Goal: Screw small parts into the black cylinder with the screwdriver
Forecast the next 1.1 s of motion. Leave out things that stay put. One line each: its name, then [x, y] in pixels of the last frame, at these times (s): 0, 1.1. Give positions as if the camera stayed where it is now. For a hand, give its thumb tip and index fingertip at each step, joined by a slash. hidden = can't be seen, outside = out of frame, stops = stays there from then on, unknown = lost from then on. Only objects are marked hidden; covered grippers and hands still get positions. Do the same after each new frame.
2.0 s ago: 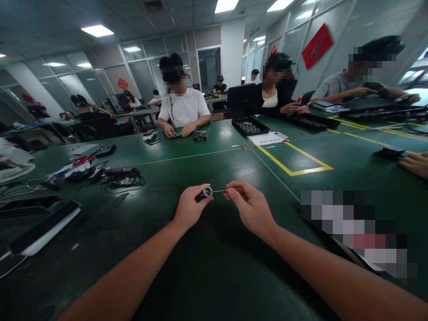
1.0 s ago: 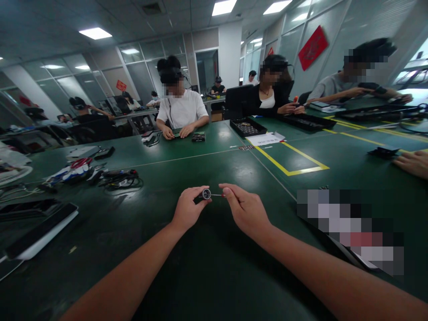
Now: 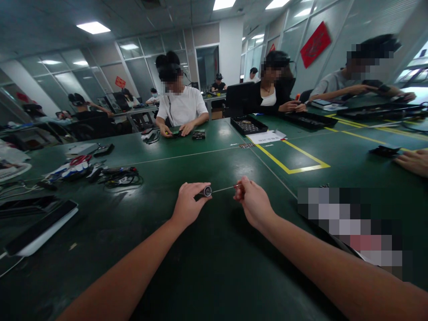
small screwdriver: [233, 187] [236, 170]
black cylinder with silver rim: [205, 193] [215, 195]
left hand: [208, 197]/[211, 186] [223, 198]/[222, 194]
right hand: [241, 175]/[236, 184] [240, 175]/[237, 171]

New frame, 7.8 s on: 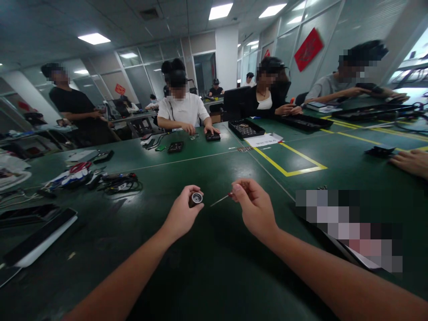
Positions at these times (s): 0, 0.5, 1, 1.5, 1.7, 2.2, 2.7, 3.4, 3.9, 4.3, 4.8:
small screwdriver: [228, 196] [222, 193] [221, 194] [219, 196] [221, 197] [223, 198] [222, 199] [223, 198] [229, 192] [225, 192] [222, 197]
black cylinder with silver rim: [196, 199] [204, 202] stops
left hand: [200, 205]/[200, 191] [207, 207]/[209, 193] stops
right hand: [234, 186]/[231, 188] [226, 190]/[224, 188] [226, 191]/[224, 190] [225, 194]/[221, 194] [225, 192]/[221, 197] [227, 190]/[222, 196] [226, 191]/[219, 195] [228, 193]/[226, 190] [237, 178]/[233, 185] [230, 184]/[227, 188] [227, 188]/[222, 196]

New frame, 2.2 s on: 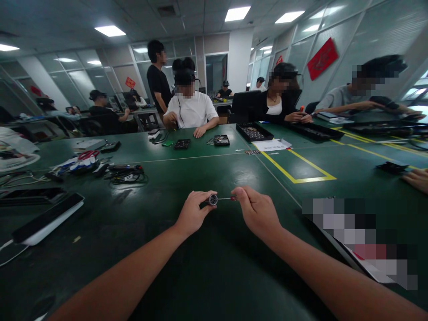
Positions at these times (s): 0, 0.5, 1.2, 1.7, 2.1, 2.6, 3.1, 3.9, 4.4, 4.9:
right hand: [237, 190]/[230, 195] [236, 191]/[227, 194] [237, 193]/[235, 190] [246, 179]/[242, 186] [240, 184]/[236, 188] [237, 188]/[230, 196] [237, 190]/[230, 191] [245, 181]/[240, 188] [237, 187]/[234, 189] [239, 187]/[231, 194]

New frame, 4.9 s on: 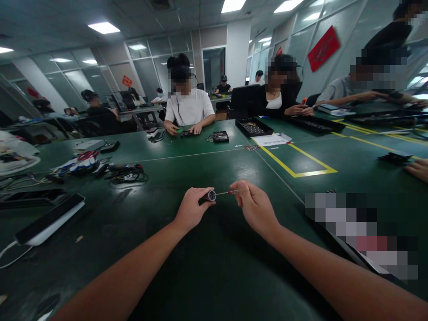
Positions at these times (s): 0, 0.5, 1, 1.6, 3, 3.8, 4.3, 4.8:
small screwdriver: [230, 192] [230, 194] [230, 195] [238, 189] [235, 187] [239, 179] stops
black cylinder with silver rim: [209, 196] [209, 196] [208, 196] [209, 197] [209, 195] [201, 186] [215, 202] [216, 202]
left hand: [213, 202]/[215, 189] [212, 202]/[215, 190] [211, 200]/[214, 189] [211, 199]/[215, 190] [211, 200]/[213, 189] [207, 190]/[205, 178] [224, 209]/[222, 204] [220, 209]/[220, 205]
right hand: [238, 182]/[230, 190] [237, 184]/[228, 187] [236, 186]/[230, 187] [247, 176]/[242, 185] [246, 178]/[240, 184] [245, 177]/[243, 175] [245, 178]/[241, 177] [243, 179]/[239, 178]

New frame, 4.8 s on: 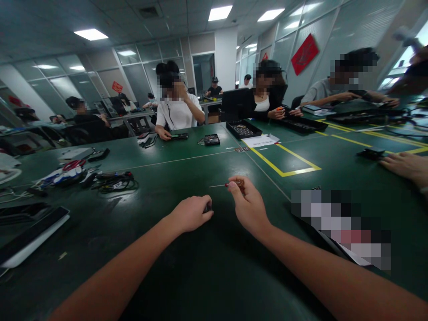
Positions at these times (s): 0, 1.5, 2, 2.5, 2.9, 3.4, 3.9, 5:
small screwdriver: [225, 185] [224, 187] [224, 187] [223, 186] [224, 195] [219, 191] [219, 195] [222, 196]
right hand: [231, 182]/[228, 181] [229, 183]/[225, 184] [229, 183]/[224, 184] [225, 186]/[224, 183] [227, 186]/[225, 190] [222, 190]/[220, 187] [222, 190]/[219, 194] [227, 191]/[222, 187]

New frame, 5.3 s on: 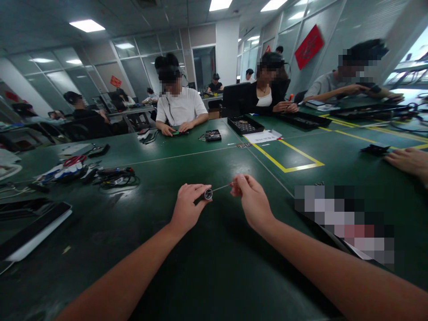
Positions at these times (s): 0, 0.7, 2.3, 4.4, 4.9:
small screwdriver: [229, 185] [232, 176] [225, 187] stops
black cylinder with silver rim: [205, 195] [202, 193] [201, 209] hidden hidden
left hand: [208, 198]/[211, 186] [207, 196]/[206, 184] [214, 212]/[214, 213] unknown
right hand: [237, 175]/[233, 181] [235, 176]/[233, 173] [225, 186]/[220, 176] stops

